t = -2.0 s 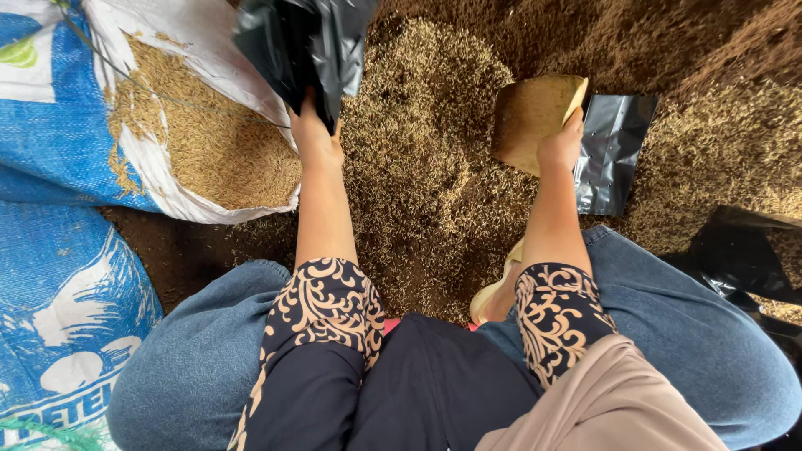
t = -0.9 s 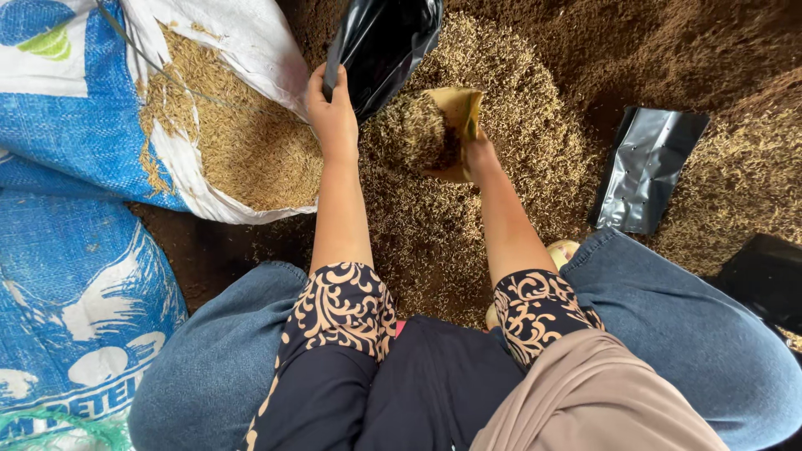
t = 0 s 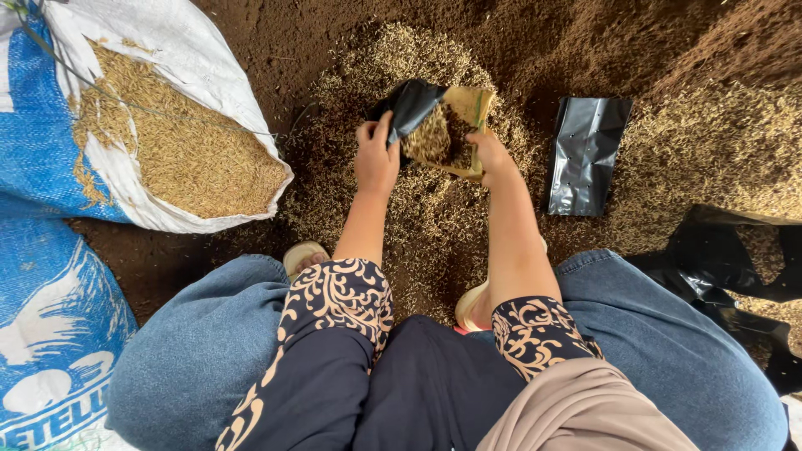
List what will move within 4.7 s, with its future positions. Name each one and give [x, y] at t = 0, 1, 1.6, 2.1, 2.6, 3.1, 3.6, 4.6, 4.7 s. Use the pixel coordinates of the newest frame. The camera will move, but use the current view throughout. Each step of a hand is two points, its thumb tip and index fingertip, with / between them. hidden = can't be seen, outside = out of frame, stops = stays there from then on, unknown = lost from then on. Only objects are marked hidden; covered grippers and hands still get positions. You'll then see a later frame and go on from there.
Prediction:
black plastic planting bag: [409, 110] [372, 128] [371, 124] [371, 124] [371, 124] [363, 112] [358, 113] [384, 119] [384, 119]
yellowish plastic scoop: [454, 129] [542, 117] [464, 191] [424, 191] [422, 184] [442, 129] [395, 90] [526, 118] [531, 115]
left hand: [393, 134]/[387, 116] [346, 132]/[339, 118] [331, 173]/[308, 167] [361, 171]/[327, 161] [387, 170]/[381, 164] [375, 137]/[353, 133] [374, 163]/[360, 141] [394, 61]/[381, 37] [391, 33]/[379, 11]
right hand: [466, 136]/[472, 131] [555, 133]/[582, 88] [485, 209]/[495, 174] [426, 210]/[450, 181] [424, 202]/[438, 177] [467, 148]/[477, 118] [386, 114]/[417, 78] [530, 139]/[566, 121] [528, 143]/[565, 119]

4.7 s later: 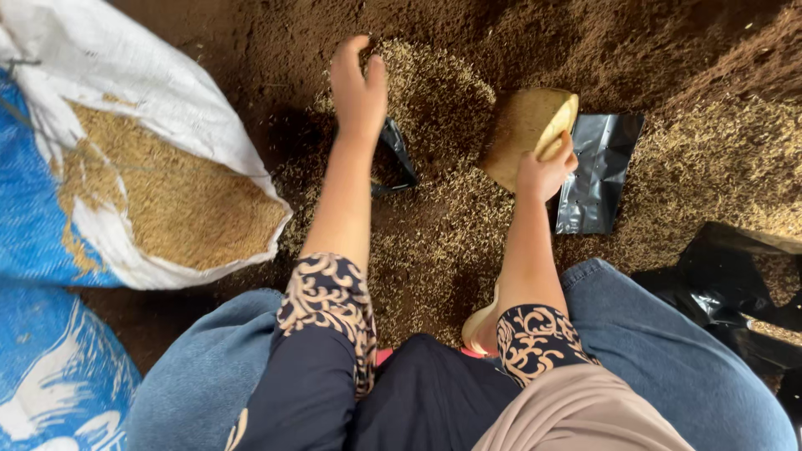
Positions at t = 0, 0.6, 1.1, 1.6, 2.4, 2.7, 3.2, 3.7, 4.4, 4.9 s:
black plastic planting bag: [388, 157] [388, 157] [388, 157] [370, 148] [363, 138] [372, 133] [399, 161] [410, 156] [429, 145] [434, 142]
yellowish plastic scoop: [530, 135] [485, 119] [484, 102] [432, 109] [507, 131] stops
left hand: [382, 62]/[368, 40] [427, 71]/[394, 47] [473, 117]/[460, 91] [349, 128]/[339, 101] [354, 158]/[338, 165] [336, 149]/[333, 159] [359, 159]/[356, 172] [392, 170]/[369, 167] [431, 180]/[428, 185] [407, 166]/[398, 177]
right hand: [528, 162]/[566, 137] [484, 142]/[519, 120] [479, 138]/[498, 121] [449, 136]/[472, 91] [408, 139]/[436, 117] [416, 126]/[424, 128] [444, 152]/[460, 147] [440, 156]/[435, 152] [423, 170]/[418, 164] [427, 163]/[425, 164]

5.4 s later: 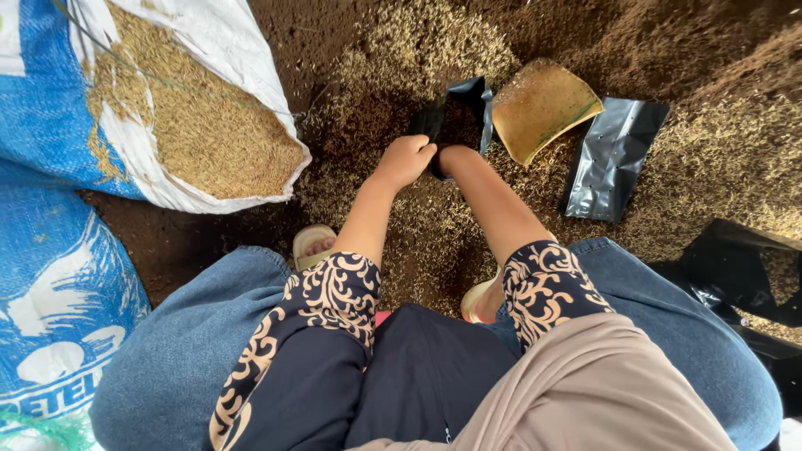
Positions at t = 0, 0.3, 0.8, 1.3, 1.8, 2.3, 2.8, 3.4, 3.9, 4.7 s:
black plastic planting bag: [454, 123] [460, 126] [454, 130] [425, 140] [438, 134] [461, 159] [454, 141] [444, 141] [430, 142] [431, 188]
left hand: [433, 148]/[417, 159] [445, 130]/[432, 102] [433, 98]/[426, 96] [419, 189]/[404, 192] [412, 130]/[406, 124] [465, 180]/[470, 176] [426, 123]/[422, 126] [410, 128]/[406, 128] [405, 176]/[400, 190] [425, 130]/[411, 135]
right hand: [429, 167]/[427, 164] [462, 138]/[464, 135] [482, 155]/[488, 163] [449, 104]/[450, 99] [441, 160]/[432, 148] [460, 180]/[459, 168] [451, 153]/[438, 143] [408, 176]/[407, 160] [462, 124]/[482, 105] [549, 127]/[574, 126]

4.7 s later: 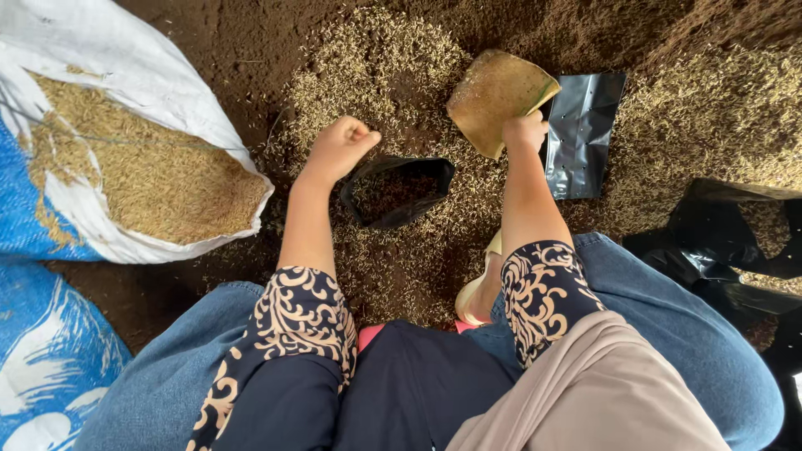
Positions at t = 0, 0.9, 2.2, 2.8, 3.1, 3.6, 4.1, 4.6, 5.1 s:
yellowish plastic scoop: [500, 101] [539, 93] [301, 90] [466, 90] [394, 118] [413, 101] [433, 92] [389, 158] [541, 120]
left hand: [380, 137]/[368, 143] [373, 129]/[369, 133] [332, 173]/[287, 157] [358, 149]/[320, 128] [370, 131]/[330, 114] [390, 110]/[379, 95] [376, 152]/[372, 148] [371, 141]/[371, 143] [389, 185]/[386, 183]
right hand: [516, 110]/[542, 105] [529, 132]/[577, 80] [347, 100]/[299, 72] [485, 102]/[505, 53] [427, 128]/[435, 81] [433, 113]/[446, 73] [466, 107]/[471, 44] [417, 164]/[403, 109] [551, 122]/[589, 95]

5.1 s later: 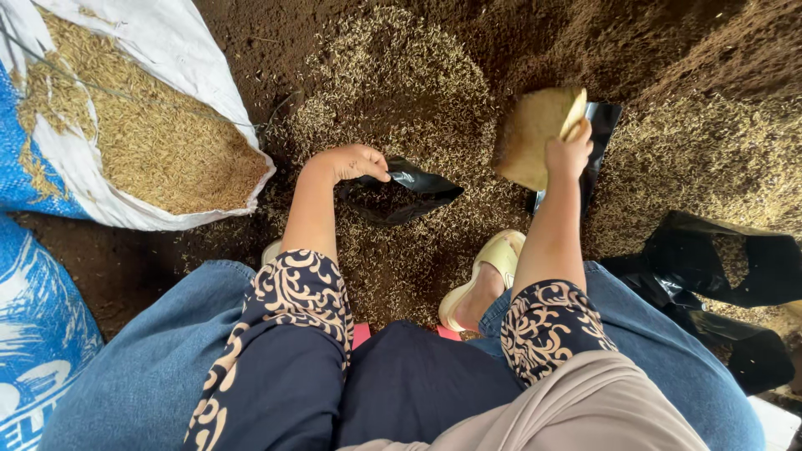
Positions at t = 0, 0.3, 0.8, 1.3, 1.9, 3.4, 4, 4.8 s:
yellowish plastic scoop: [541, 135] [485, 131] [466, 60] [422, 26] [473, 78] [392, 121] [398, 129] [435, 78]
left hand: [390, 178]/[387, 176] [384, 137]/[380, 145] [352, 138]/[348, 141] [354, 139]/[351, 143] [341, 143]/[333, 125] [369, 145]/[366, 108] [370, 126]/[342, 100] [385, 141]/[378, 151]
right hand: [550, 139]/[587, 118] [506, 133]/[532, 115] [472, 79]/[491, 26] [438, 40]/outside [487, 82]/[507, 29] [402, 119]/[407, 80] [405, 127]/[425, 93] [456, 97]/[471, 70]

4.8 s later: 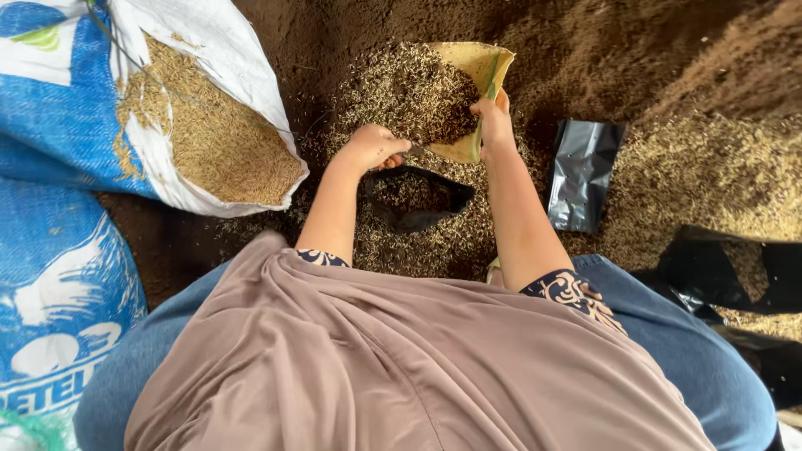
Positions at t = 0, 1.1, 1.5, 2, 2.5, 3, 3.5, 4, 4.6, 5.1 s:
black plastic planting bag: [416, 197] [419, 192] [419, 192] [419, 192] [413, 181] [421, 182] [410, 162] [410, 160] [421, 157] [420, 153]
yellowish plastic scoop: [459, 100] [444, 109] [464, 110] stops
left hand: [409, 145]/[403, 154] [342, 153]/[332, 143] [346, 172]/[342, 166] [360, 160]/[353, 159] [384, 155]/[374, 153] [396, 151]/[383, 152] [369, 157]/[363, 162] [382, 150]/[378, 160] [398, 129]/[387, 137] [392, 125]/[381, 135]
right hand: [475, 110]/[490, 88] [440, 122]/[473, 103] [233, 405]/[283, 374] [154, 422]/[145, 418] [411, 195]/[401, 191] [457, 165]/[459, 173] [456, 155]/[465, 162] [357, 215]/[352, 187] [341, 198]/[342, 168] [359, 217]/[358, 208]

